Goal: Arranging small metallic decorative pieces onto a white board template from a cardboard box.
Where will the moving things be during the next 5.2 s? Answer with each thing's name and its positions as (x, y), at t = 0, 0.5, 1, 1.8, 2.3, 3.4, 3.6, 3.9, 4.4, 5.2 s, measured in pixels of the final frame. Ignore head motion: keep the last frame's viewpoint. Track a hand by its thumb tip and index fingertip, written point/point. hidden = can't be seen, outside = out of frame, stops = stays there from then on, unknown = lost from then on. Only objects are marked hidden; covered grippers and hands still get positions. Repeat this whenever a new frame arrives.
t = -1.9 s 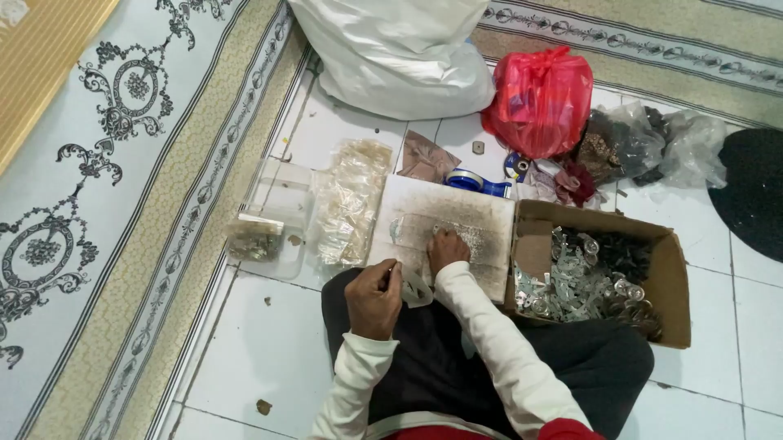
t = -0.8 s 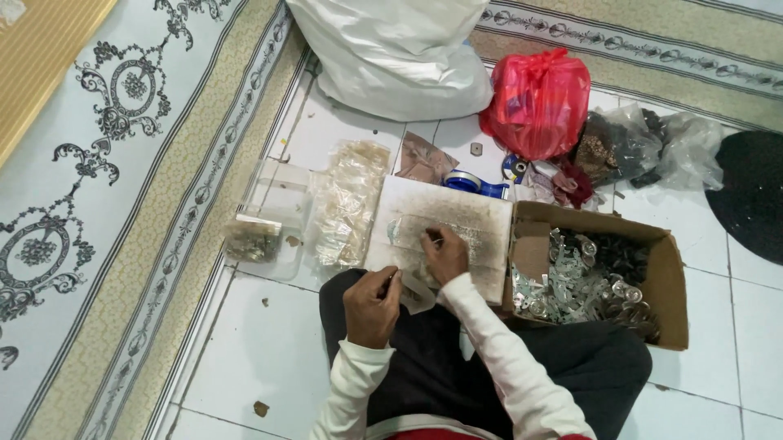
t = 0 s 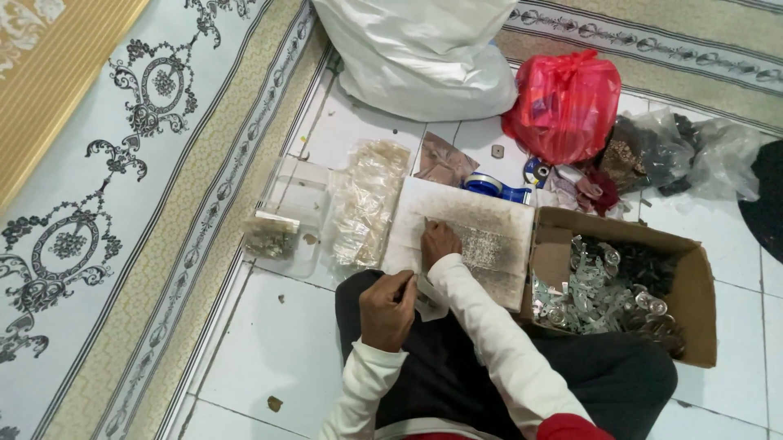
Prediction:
small clear plastic bag of metal pieces: (431, 299) (447, 297) (449, 297) (461, 270) (472, 267) (462, 249) (460, 249) (454, 247) (454, 244) (457, 229)
left hand: (412, 277)/(414, 273) (431, 275)/(432, 271) (439, 281)/(439, 277) (446, 291)/(445, 277) (450, 269)/(449, 267) (436, 302)/(445, 293) (448, 259)/(454, 241) (447, 246)/(455, 220) (416, 294)/(439, 263) (433, 255)/(425, 259)
right hand: (428, 236)/(434, 231) (470, 287)/(465, 285) (448, 324)/(439, 298) (469, 294)/(478, 287) (489, 289)/(499, 277) (474, 316)/(472, 306) (478, 254)/(474, 233) (468, 244)/(465, 215) (472, 306)/(461, 264) (470, 256)/(475, 241)

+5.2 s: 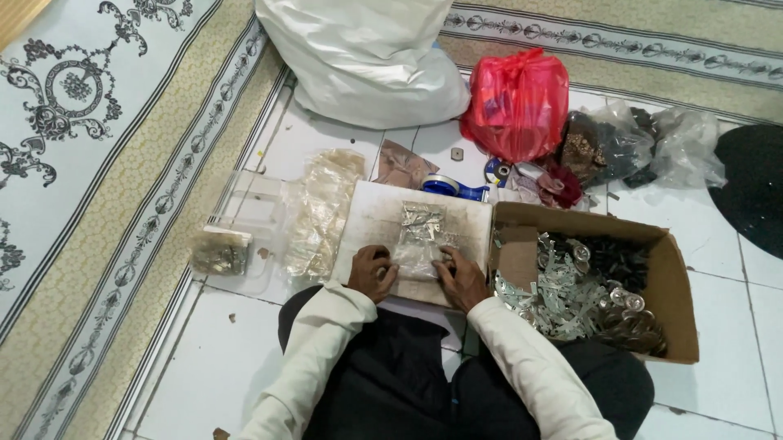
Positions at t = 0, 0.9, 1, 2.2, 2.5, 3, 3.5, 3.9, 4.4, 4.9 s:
left hand: (398, 267)/(391, 271) (402, 277)/(406, 268) (401, 281)/(407, 266) (401, 267)/(400, 266) (401, 270)/(402, 264) (394, 256)/(399, 246) (399, 267)/(402, 258) (401, 258)/(403, 251) (401, 242)/(401, 235) (414, 256)/(415, 247)
right hand: (434, 266)/(439, 250) (432, 271)/(425, 264) (427, 277)/(425, 262) (430, 268)/(429, 264) (423, 273)/(426, 265) (426, 255)/(429, 251) (427, 258)/(428, 254) (426, 256)/(429, 254) (431, 243)/(433, 242) (437, 244)/(436, 235)

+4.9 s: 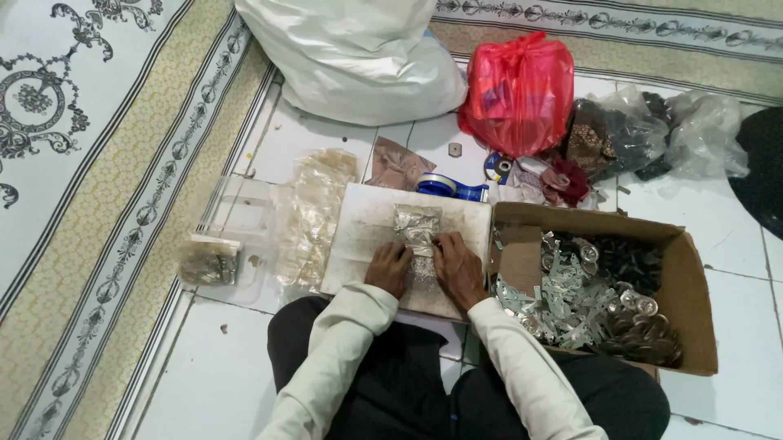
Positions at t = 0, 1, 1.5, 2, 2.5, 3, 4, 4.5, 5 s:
strip of clear tape: hidden hidden hidden hidden hidden hidden (494, 168) (415, 227) (415, 230)
left hand: (413, 262)/(413, 253) (426, 274)/(425, 256) (424, 275)/(425, 256) (424, 274)/(426, 255) (424, 274)/(427, 255) (425, 274)/(427, 256) (424, 271)/(427, 253) (423, 271)/(420, 264) (423, 275)/(413, 280)
right hand: (436, 250)/(434, 241) (480, 197)/(477, 195) (477, 191)/(488, 201) (479, 202)/(498, 200) (482, 198)/(506, 199) (483, 201)/(504, 196) (491, 175)/(496, 158) (433, 236)/(402, 199) (431, 233)/(399, 201)

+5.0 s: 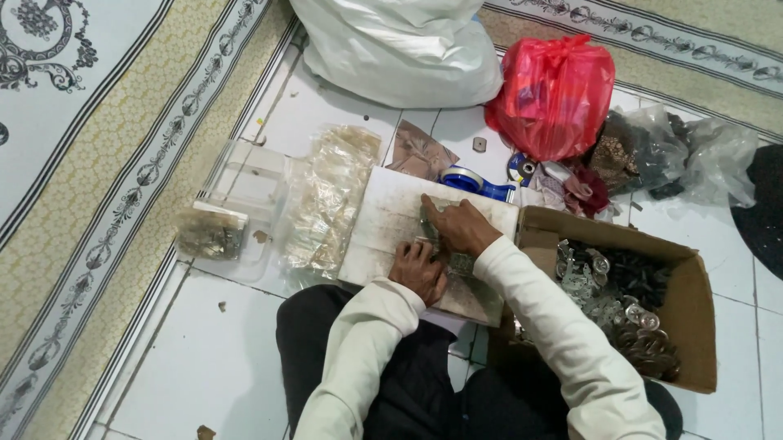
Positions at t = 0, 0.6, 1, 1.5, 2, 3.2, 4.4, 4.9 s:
small clear plastic bag of metal pieces: (431, 227) (433, 223) (440, 224) (443, 229) (451, 235) (269, 192) (245, 185) (245, 185)
left hand: (443, 270)/(432, 274) (443, 271)/(441, 262) (435, 264)/(438, 243) (432, 247)/(431, 246) (445, 259)/(442, 248) (248, 201)/(248, 203) (410, 292)/(409, 280) (426, 291)/(427, 286)
right hand: (450, 227)/(423, 190) (454, 220)/(437, 181) (471, 238)/(478, 231) (457, 253)/(460, 261) (458, 251)/(457, 260) (275, 190)/(280, 193) (448, 309)/(445, 303) (466, 308)/(464, 301)

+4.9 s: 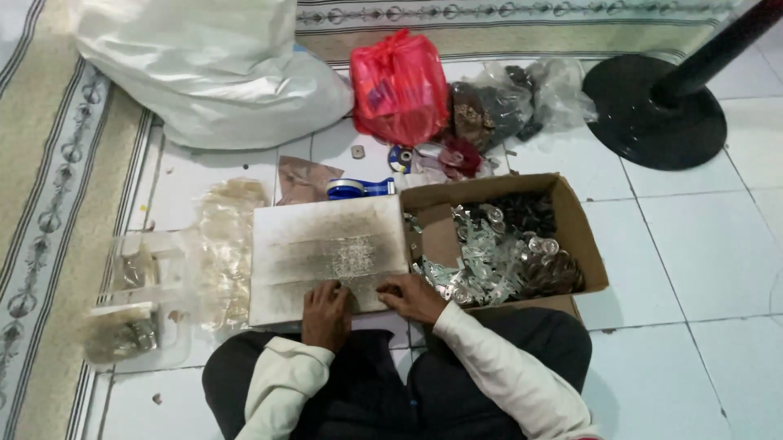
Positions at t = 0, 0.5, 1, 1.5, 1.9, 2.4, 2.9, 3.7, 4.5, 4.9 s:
flat silver metal piece: hidden hidden hidden hidden hidden hidden (476, 240) (470, 242) (281, 237) (282, 235)
flat silver metal piece: hidden hidden hidden hidden hidden hidden hidden hidden (328, 243) (292, 233)
left hand: (349, 298)/(347, 293) (473, 255)/(471, 252) (468, 257)/(466, 253) (470, 262)/(472, 253) (479, 249)/(478, 245) (485, 252)/(481, 245) (473, 251)/(471, 248) (466, 250)/(465, 247) (281, 246)/(279, 241) (280, 248)/(283, 236)
right hand: (383, 300)/(381, 295) (520, 243)/(519, 245) (499, 245)/(509, 248) (511, 257)/(512, 257) (503, 248)/(505, 244) (499, 252)/(507, 247) (510, 268)/(514, 262) (497, 256)/(502, 252) (331, 244)/(332, 234) (303, 244)/(303, 228)

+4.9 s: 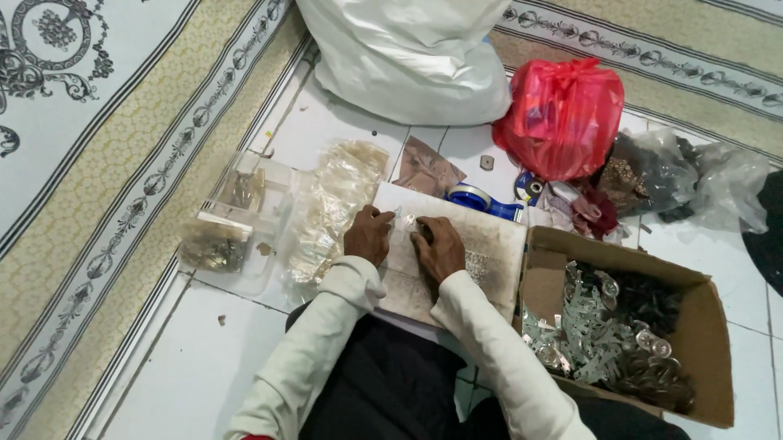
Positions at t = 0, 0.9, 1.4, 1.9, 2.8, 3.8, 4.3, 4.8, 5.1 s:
flat silver metal piece: hidden hidden hidden hidden hidden (581, 310) (570, 305) (424, 250) (407, 229)
flat silver metal piece: hidden hidden hidden hidden hidden (607, 300) (593, 297) (469, 264) (423, 242)
left hand: (384, 229)/(392, 219) (386, 235)/(400, 218) (475, 256)/(481, 250) (570, 324)/(564, 319) (563, 328)/(563, 321) (584, 312)/(583, 310) (571, 307)/(569, 303) (426, 251)/(418, 246) (401, 240)/(399, 236)
right hand: (414, 235)/(419, 220) (410, 235)/(414, 218) (553, 269)/(551, 257) (605, 321)/(616, 329) (597, 325)/(596, 318) (604, 306)/(602, 306) (596, 303)/(597, 299) (472, 273)/(473, 260) (427, 246)/(426, 234)

